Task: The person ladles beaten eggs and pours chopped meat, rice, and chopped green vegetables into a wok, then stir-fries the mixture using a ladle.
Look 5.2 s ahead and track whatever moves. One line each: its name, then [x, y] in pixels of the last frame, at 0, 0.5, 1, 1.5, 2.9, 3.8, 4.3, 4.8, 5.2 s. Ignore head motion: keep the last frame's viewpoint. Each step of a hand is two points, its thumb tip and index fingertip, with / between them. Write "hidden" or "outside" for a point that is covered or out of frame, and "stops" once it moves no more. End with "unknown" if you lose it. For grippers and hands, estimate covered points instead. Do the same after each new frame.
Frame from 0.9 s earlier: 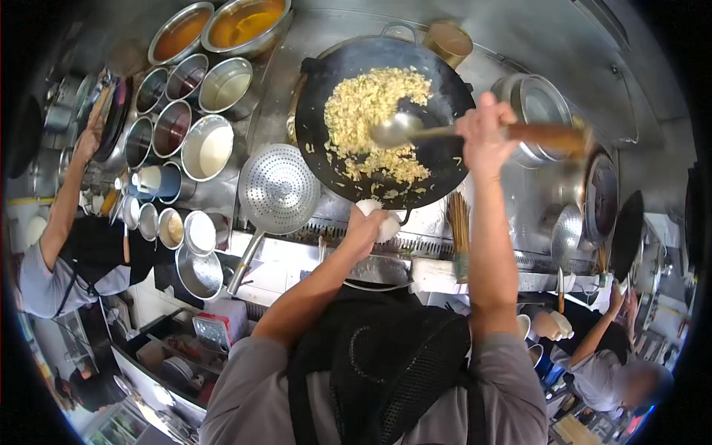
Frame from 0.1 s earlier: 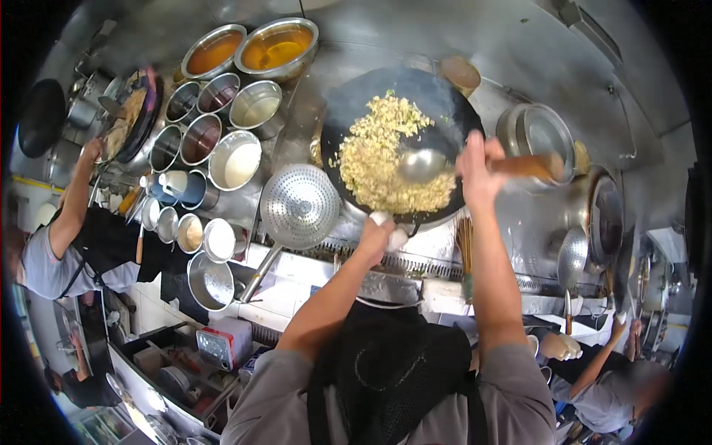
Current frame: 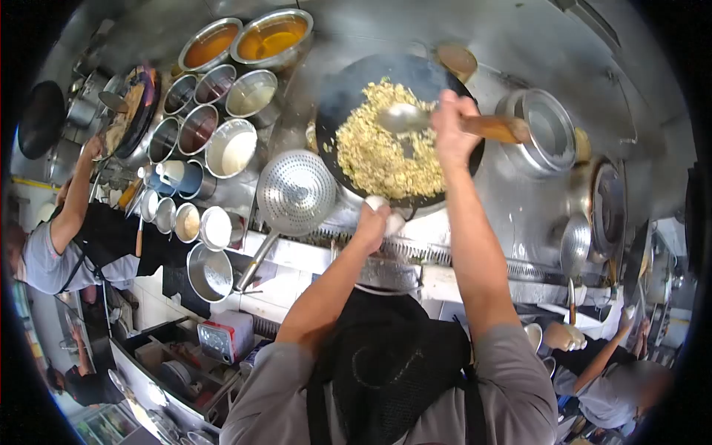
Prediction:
black wok: [399, 131] [401, 191] [419, 174] [396, 135] [407, 171] [392, 221] [395, 195] [388, 174] [410, 200]
metal ladle with wooden handle: [443, 122] [457, 237] [480, 203] [483, 168] [492, 231] [462, 280] [456, 267] [471, 266] [459, 302]
white cloth: [385, 216] [392, 295] [414, 256] [385, 213] [387, 260] [380, 310] [385, 263] [360, 263] [361, 288]
left hand: [386, 205]/[385, 198] [398, 269]/[394, 254] [415, 250]/[414, 241] [387, 205]/[379, 202] [393, 244]/[394, 239] [388, 293]/[388, 285] [386, 247]/[392, 250] [363, 254]/[359, 237] [367, 278]/[360, 255]
right hand: [450, 101]/[449, 124] [460, 222]/[459, 235] [480, 183]/[482, 202] [513, 132]/[510, 157] [513, 281]/[515, 252] [498, 322]/[490, 291] [490, 309]/[484, 276] [469, 301]/[482, 274] [478, 296]/[478, 324]

